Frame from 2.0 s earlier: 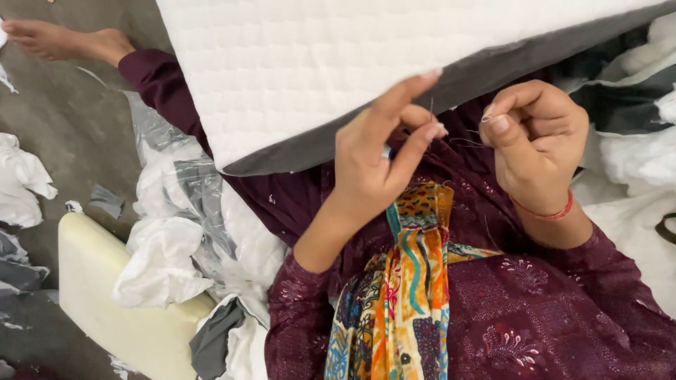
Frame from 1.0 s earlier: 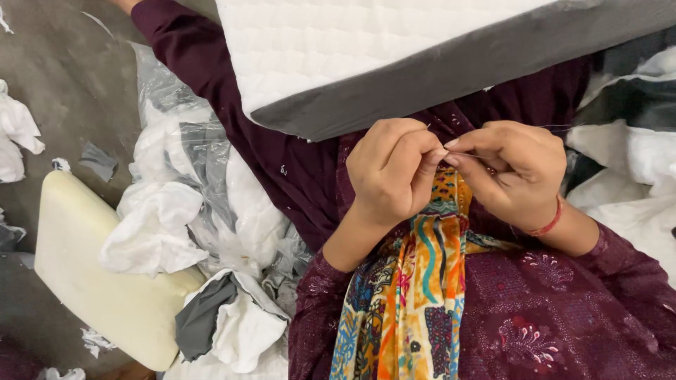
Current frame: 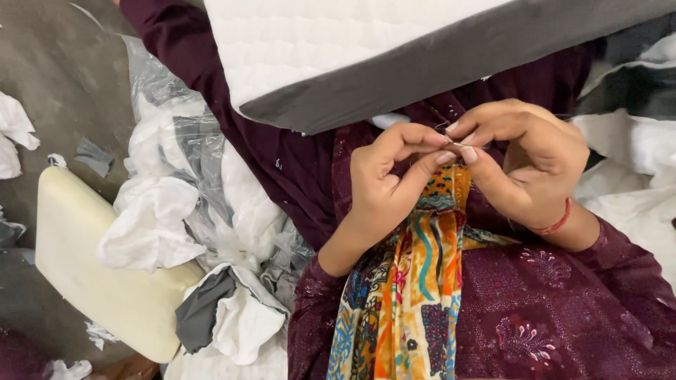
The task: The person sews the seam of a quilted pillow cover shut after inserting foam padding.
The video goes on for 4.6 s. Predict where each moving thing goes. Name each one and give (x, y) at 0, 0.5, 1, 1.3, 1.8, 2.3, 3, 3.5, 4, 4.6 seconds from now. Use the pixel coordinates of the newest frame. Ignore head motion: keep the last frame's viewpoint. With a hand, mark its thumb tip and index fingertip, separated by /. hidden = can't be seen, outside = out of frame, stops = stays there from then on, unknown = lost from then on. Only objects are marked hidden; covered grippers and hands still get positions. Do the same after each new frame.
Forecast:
white sewing thread: (446, 131) (446, 132) (445, 133) (445, 134) (447, 129) (443, 121) (443, 119) (567, 107) (577, 123) (580, 148)
left hand: (442, 152)/(438, 140) (439, 152)/(439, 140) (440, 152)/(439, 141) (441, 153)/(439, 142) (440, 154)/(440, 144) (439, 153)/(440, 143) (440, 150)/(430, 129) (455, 156)/(444, 124) (433, 142)/(418, 147) (418, 140)/(408, 149)
right hand: (466, 143)/(475, 135) (460, 144)/(472, 135) (457, 145)/(470, 134) (456, 146)/(468, 135) (459, 145)/(468, 135) (462, 142)/(471, 134) (466, 136)/(474, 133) (456, 140)/(456, 138) (436, 144)/(435, 143) (429, 145)/(433, 140)

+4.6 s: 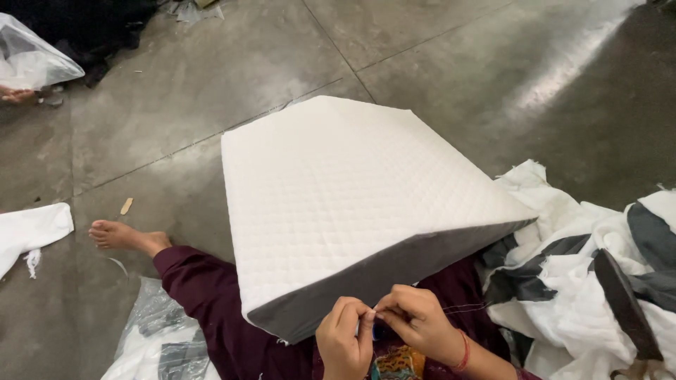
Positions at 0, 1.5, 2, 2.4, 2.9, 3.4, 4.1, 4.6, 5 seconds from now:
white sewing thread: (463, 307) hidden (381, 305) (380, 304) (383, 306) (383, 306) (379, 303) stops
left hand: (370, 307)/(365, 314) (373, 314)/(366, 304) (389, 321)/(386, 312) (389, 318)/(386, 308) stops
right hand: (379, 314)/(381, 309) (397, 301)/(399, 299) (398, 313)/(401, 306) stops

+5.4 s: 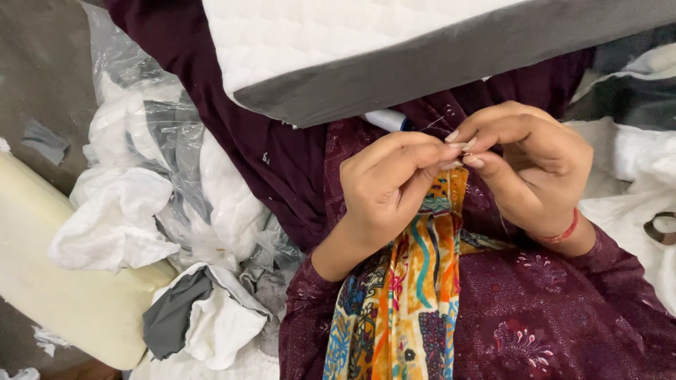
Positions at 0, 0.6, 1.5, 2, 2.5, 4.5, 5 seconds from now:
sewing needle: hidden hidden (381, 153) (348, 126) (264, 115) (189, 136) (180, 138)
white sewing thread: (436, 123) (458, 129) (469, 146) (453, 155) (431, 158) (378, 126) (374, 122)
left hand: (446, 156)/(449, 147) (445, 154)/(456, 140) (406, 154)/(395, 148) (362, 124)/(357, 122) (278, 119)/(289, 120) (208, 155)/(238, 153) (201, 157)/(231, 155)
right hand: (469, 153)/(476, 144) (486, 144)/(490, 140) (627, 76)/(611, 101) (611, 171)/(609, 161) (601, 150)/(600, 145) unknown

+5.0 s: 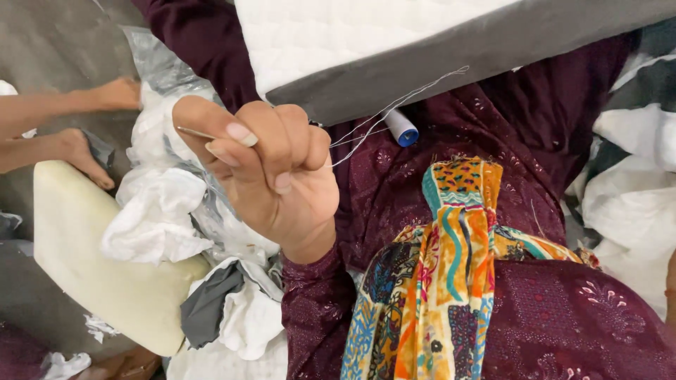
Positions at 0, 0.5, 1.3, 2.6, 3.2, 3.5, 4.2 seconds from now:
sewing needle: (201, 134) (192, 124) (206, 112) (221, 100) (200, 98) (209, 110) (113, 125)
white sewing thread: (380, 119) (383, 113) (382, 109) (391, 111) (374, 110) (372, 124) (331, 135)
large tailor's scissors: hidden (614, 170) (578, 126) hidden hidden hidden hidden
left hand: (218, 151)/(246, 150) (210, 139)/(240, 140) (226, 128)/(248, 132) (243, 114)/(263, 127) (221, 113)/(248, 119) (228, 128)/(259, 133) (127, 139)/(154, 131)

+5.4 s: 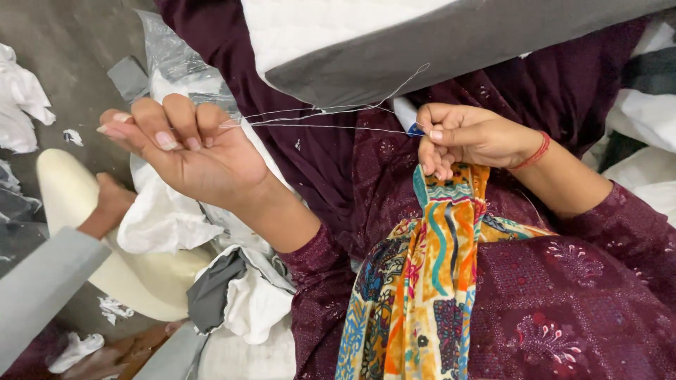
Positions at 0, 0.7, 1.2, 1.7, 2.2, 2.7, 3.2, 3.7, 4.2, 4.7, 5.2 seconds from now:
sewing needle: (103, 129) (105, 135) (106, 138) (137, 146) (140, 145) (146, 143) (140, 158) hidden hidden hidden hidden
white sewing thread: (327, 118) (332, 127) (337, 115) (332, 137) (332, 145) (336, 140) (338, 147) (333, 147) (322, 146) (342, 139) (443, 135)
left hand: (113, 139)/(136, 129) (104, 141)/(125, 130) (122, 150)/(144, 140) (150, 149)/(160, 147) (153, 149)/(165, 148) (162, 146)/(166, 144) (156, 155)/(165, 160) (159, 163)/(165, 164) (166, 161)/(174, 163) (259, 131)/(263, 134) (438, 133)/(431, 130)
right hand: (433, 129)/(433, 137) (437, 129)/(438, 134) (452, 115)/(450, 116) (443, 124)/(429, 135) (442, 122)/(430, 142) (435, 130)/(428, 146) (440, 152)/(435, 143) (441, 141)/(440, 135) (436, 141)/(434, 134) (433, 153)/(443, 140) (449, 143)/(457, 128)

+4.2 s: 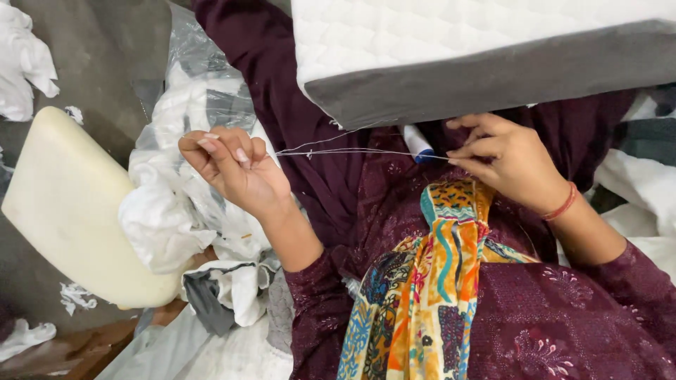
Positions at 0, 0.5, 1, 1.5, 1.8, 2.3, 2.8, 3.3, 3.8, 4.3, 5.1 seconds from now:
white sewing thread: (354, 150) (374, 145) (467, 156) (465, 154) (458, 160) (490, 147) (474, 161) (467, 164) (467, 164) (467, 168) (465, 171)
left hand: (206, 140)/(211, 143) (301, 125)/(303, 129) (463, 153)/(455, 150) (460, 149)/(451, 146) (458, 147)/(449, 145) (492, 174)/(484, 168) (478, 164)/(466, 160) (467, 154)/(458, 152) (462, 150)/(453, 149) stops
right hand: (456, 162)/(455, 155) (454, 172)/(465, 161) (470, 164)/(481, 152) (468, 172)/(474, 145) (468, 170)/(470, 158) (516, 131)/(501, 130) (487, 157)/(482, 151) (469, 174)/(485, 166) (470, 176)/(474, 166) (468, 186)/(482, 171) (477, 188)/(502, 189)

